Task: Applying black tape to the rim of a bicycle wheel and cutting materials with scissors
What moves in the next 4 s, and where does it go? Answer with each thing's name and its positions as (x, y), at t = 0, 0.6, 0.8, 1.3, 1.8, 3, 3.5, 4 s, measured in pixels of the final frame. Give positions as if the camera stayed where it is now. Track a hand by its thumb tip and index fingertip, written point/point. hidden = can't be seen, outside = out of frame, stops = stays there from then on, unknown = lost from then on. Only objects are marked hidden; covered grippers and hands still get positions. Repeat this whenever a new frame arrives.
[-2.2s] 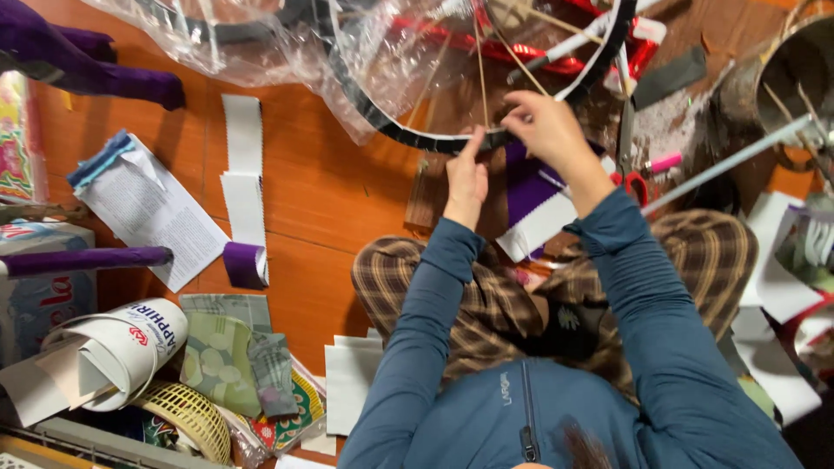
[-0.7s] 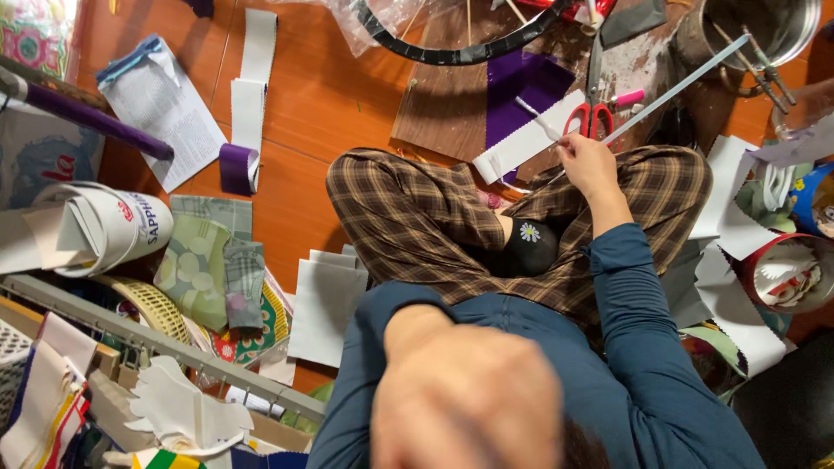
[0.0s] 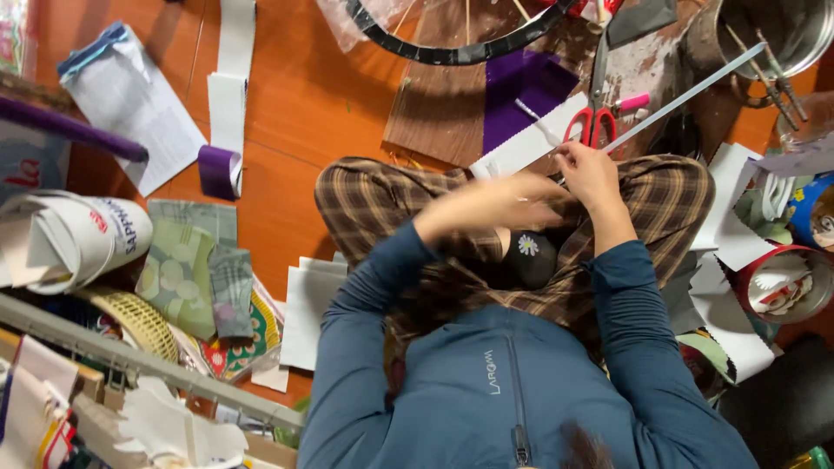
left hand: (540, 209)/(558, 195) (459, 132)/(452, 118) (458, 127)/(454, 112) (454, 128)/(450, 114) (448, 126)/(442, 114) (451, 133)/(446, 120) (452, 134)/(448, 121) (454, 147)/(450, 134)
right hand: (559, 159)/(559, 151) (540, 98)/(534, 95) (541, 42)/(537, 45) (534, 26)/(528, 28) (541, 15)/(531, 15) (534, 82)/(532, 78) (535, 74)/(531, 70) (528, 83)/(532, 81)

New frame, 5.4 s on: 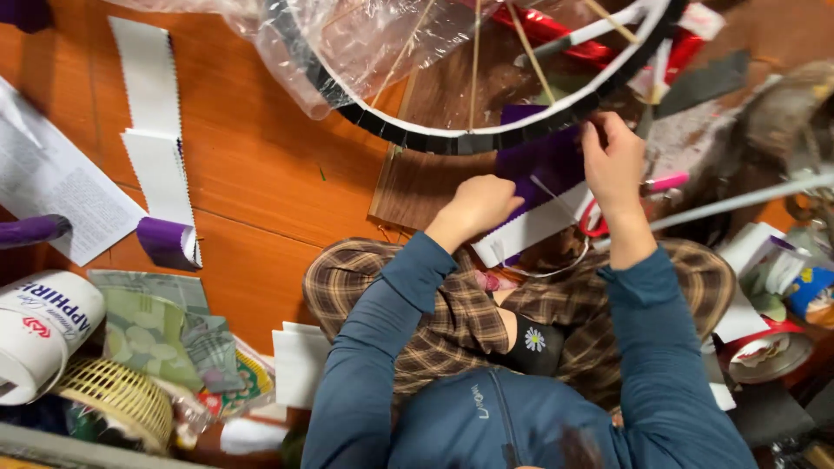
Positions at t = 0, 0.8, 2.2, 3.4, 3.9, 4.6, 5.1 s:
left hand: (516, 199)/(500, 200) (527, 183)/(522, 194) (524, 205)/(522, 200) (544, 133)/(536, 96) (537, 131)/(537, 91) (536, 127)/(531, 99) (446, 173)/(440, 127)
right hand: (583, 129)/(582, 125) (573, 159)/(580, 152) (575, 146)/(575, 154) (558, 133)/(552, 127) (549, 129)/(544, 123) (550, 131)/(547, 127) (527, 169)/(514, 155)

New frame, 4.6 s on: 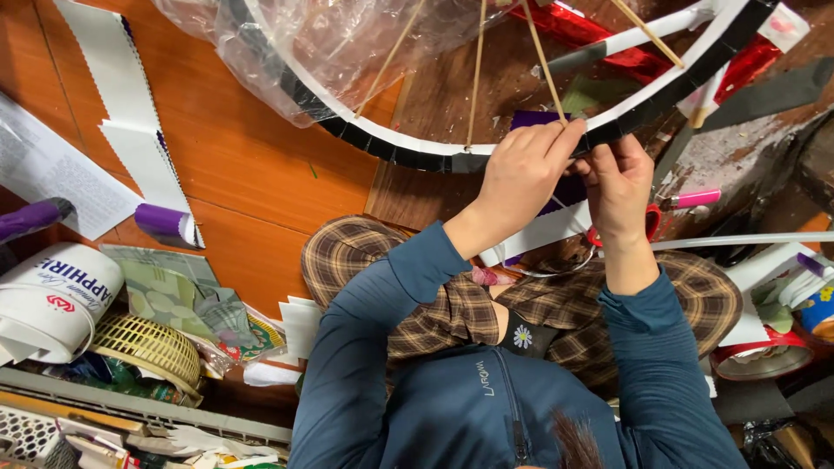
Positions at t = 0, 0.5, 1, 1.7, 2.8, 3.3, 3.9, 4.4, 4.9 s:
left hand: (580, 150)/(580, 117) (466, 195)/(464, 147) (463, 192)/(466, 152) (464, 160)/(468, 155) (490, 178)/(476, 165) (483, 161)/(470, 159) (414, 126)/(424, 113) (382, 160)/(408, 154) (376, 130)/(399, 126)
right hand: (598, 145)/(597, 137) (563, 189)/(550, 167) (521, 229)/(508, 206) (495, 168)/(488, 157) (489, 174)/(495, 162) (488, 174)/(503, 153) outside outside outside

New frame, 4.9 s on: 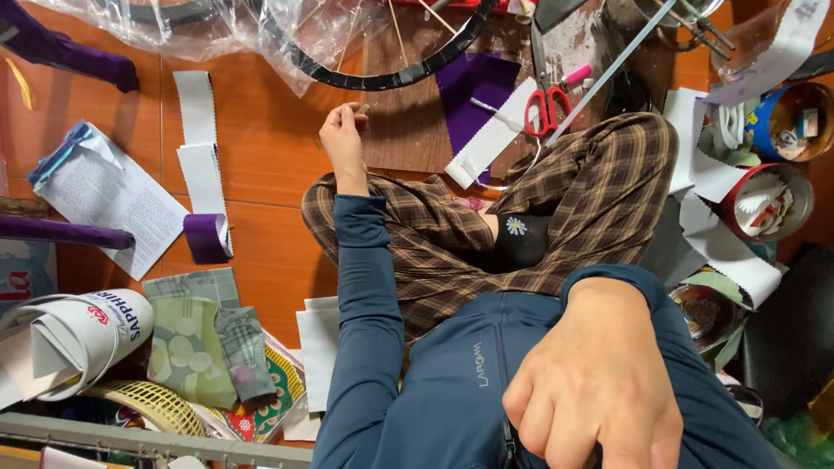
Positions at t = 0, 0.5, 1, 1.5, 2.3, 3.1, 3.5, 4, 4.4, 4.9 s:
black paper piece: (558, 10) (558, 10) (558, 10) (558, 10) outside outside (482, 68) (454, 129) (466, 111) (470, 110)
left hand: (346, 107)/(358, 104) (347, 104)/(359, 101) (361, 96)/(367, 102) (352, 105)/(345, 96) (358, 100)/(360, 94) (361, 103)/(365, 97) (446, 109)/(447, 101) (452, 113)/(441, 88) (453, 113)/(439, 90) (441, 115)/(430, 101)
right hand: (620, 451)/(555, 429) (585, 318)/(530, 328) (566, 95)/(564, 94) (544, 44)/(544, 32) (552, 48)/(548, 15) (555, 20)/outside (495, 91)/(502, 87) (470, 132)/(472, 118) (486, 115)/(492, 110) (497, 107)/(501, 106)

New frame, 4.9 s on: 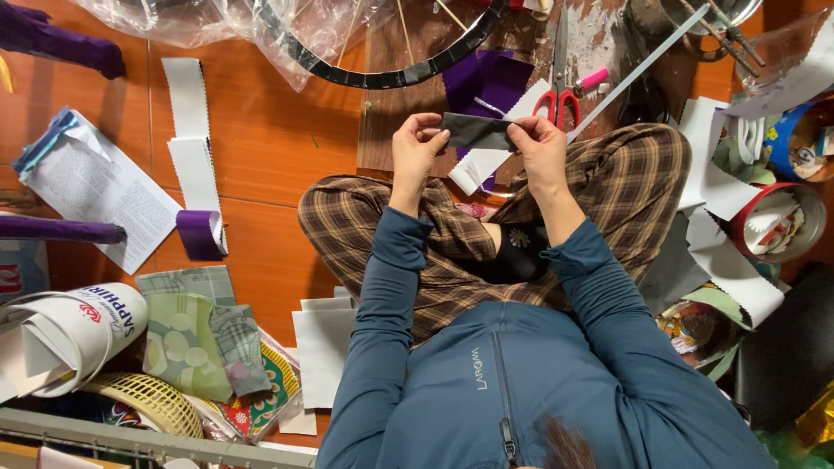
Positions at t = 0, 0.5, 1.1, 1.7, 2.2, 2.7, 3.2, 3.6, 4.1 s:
black paper piece: (478, 132) (478, 128) (484, 150) (459, 137) (458, 125) (464, 122) (462, 126) (465, 130) (473, 136)
left hand: (448, 131)/(437, 116) (441, 127)/(431, 113) (476, 138)/(477, 126) (454, 130)/(457, 124) (445, 121)/(448, 112) (452, 118)/(446, 103) (460, 122)/(452, 107) (464, 132)/(456, 113) (479, 137)/(476, 114)
right hand: (507, 125)/(511, 123) (511, 122)/(514, 121) (497, 135)/(499, 131) (543, 107)/(541, 106) (550, 116)/(572, 73) (487, 141)/(480, 135) (469, 151)/(472, 128) (466, 163)/(474, 137) (476, 150)/(486, 129)

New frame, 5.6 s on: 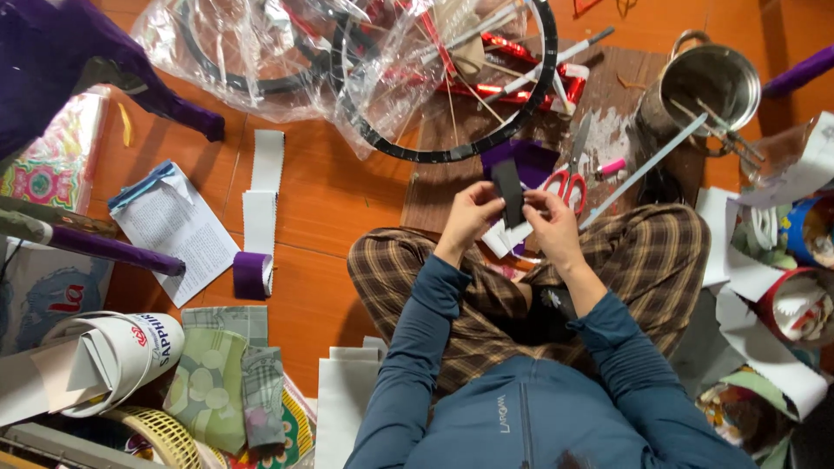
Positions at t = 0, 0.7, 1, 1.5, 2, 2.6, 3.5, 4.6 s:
black paper piece: (508, 191) (517, 194) (527, 203) (513, 195) (489, 195) (493, 205) (486, 202) (500, 192)
long pale grey strip: (644, 171) (644, 171) (644, 171) (644, 171) (644, 171) (655, 142) (495, 195) (507, 174)
left hand: (508, 201)/(502, 185) (516, 209)/(509, 193) (510, 206)/(505, 186) (521, 213)/(509, 196) (493, 190)/(486, 189) (494, 198)/(490, 199) (494, 204)/(487, 210) (509, 199)/(507, 194)
right hand: (522, 206)/(523, 192) (523, 200)/(527, 191) (547, 189)/(545, 186) (532, 196)/(535, 183) (541, 210)/(539, 186) (623, 158)/(624, 151) (553, 197)/(547, 170) (574, 187)/(570, 181)

